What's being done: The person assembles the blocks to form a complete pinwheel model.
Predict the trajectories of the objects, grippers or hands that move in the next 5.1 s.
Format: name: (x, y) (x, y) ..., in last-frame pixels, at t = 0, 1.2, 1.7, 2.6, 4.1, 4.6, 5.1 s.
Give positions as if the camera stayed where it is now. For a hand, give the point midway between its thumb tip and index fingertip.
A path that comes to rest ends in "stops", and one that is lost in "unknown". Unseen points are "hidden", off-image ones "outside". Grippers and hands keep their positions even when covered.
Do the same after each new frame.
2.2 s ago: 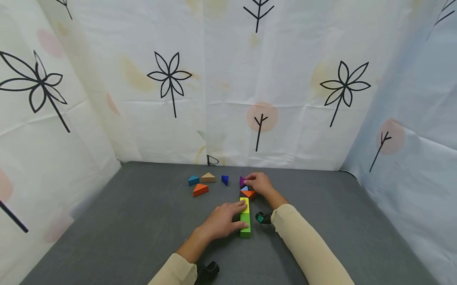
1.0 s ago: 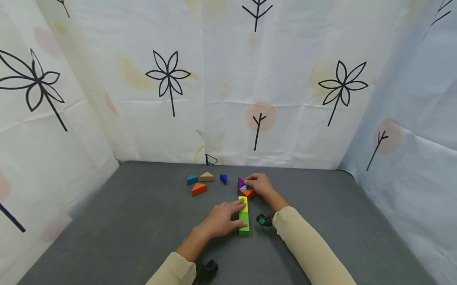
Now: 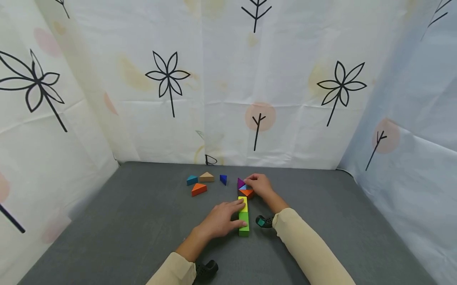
dark blue triangular block: (224, 180) (224, 180) (224, 180) (225, 180) (234, 187) stops
left hand: (246, 215) (242, 209) (234, 195) (227, 182) (231, 187) stops
right hand: (244, 182) (248, 205) (244, 213) stops

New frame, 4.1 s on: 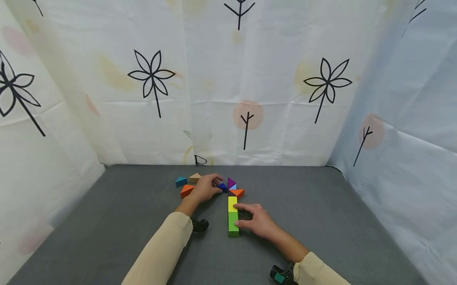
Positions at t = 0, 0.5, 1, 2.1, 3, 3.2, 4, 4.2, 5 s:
natural wood triangular block: (195, 177) (195, 177) (195, 177) hidden (198, 178) (197, 177) (201, 168) (205, 168) (215, 187)
left hand: (221, 187) (220, 187) (222, 187) (208, 178) (196, 178) (196, 177) (201, 168) (205, 169) (216, 188)

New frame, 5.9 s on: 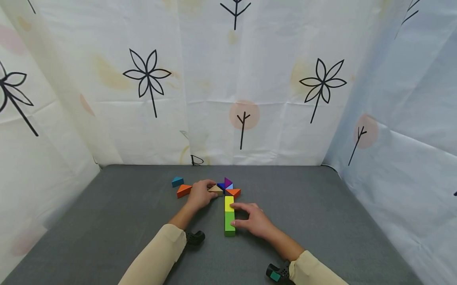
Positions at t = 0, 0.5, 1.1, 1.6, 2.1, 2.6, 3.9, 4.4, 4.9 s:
teal triangular block: (177, 181) (177, 181) (177, 181) (177, 181) (177, 181) (180, 181) (177, 177) (186, 168) (200, 170)
left hand: (215, 190) (216, 190) (217, 189) (217, 187) (204, 171) (178, 172) (174, 176) (184, 168) (198, 170)

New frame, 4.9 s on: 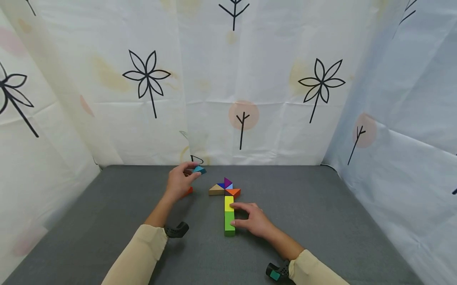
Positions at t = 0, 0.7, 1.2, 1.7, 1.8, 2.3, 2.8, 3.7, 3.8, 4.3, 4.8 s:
teal triangular block: (199, 170) (214, 196) (215, 199) (215, 200) (215, 201) (219, 199) (221, 196) stops
left hand: (198, 170) (213, 197) (214, 200) (210, 203) (211, 204) (217, 203) (219, 201) (217, 198) (217, 198) (211, 194) (196, 189)

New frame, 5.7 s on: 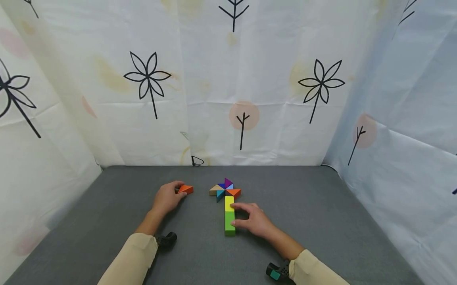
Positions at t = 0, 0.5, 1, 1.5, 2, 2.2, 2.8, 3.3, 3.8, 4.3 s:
orange triangular block: (186, 189) (192, 189) (201, 194) (210, 203) (212, 206) (213, 208) (222, 206) (222, 204) (222, 199) (221, 200)
left hand: (183, 189) (189, 189) (199, 195) (210, 203) (208, 208) (210, 213) (222, 215) (223, 213) (225, 204) (225, 204)

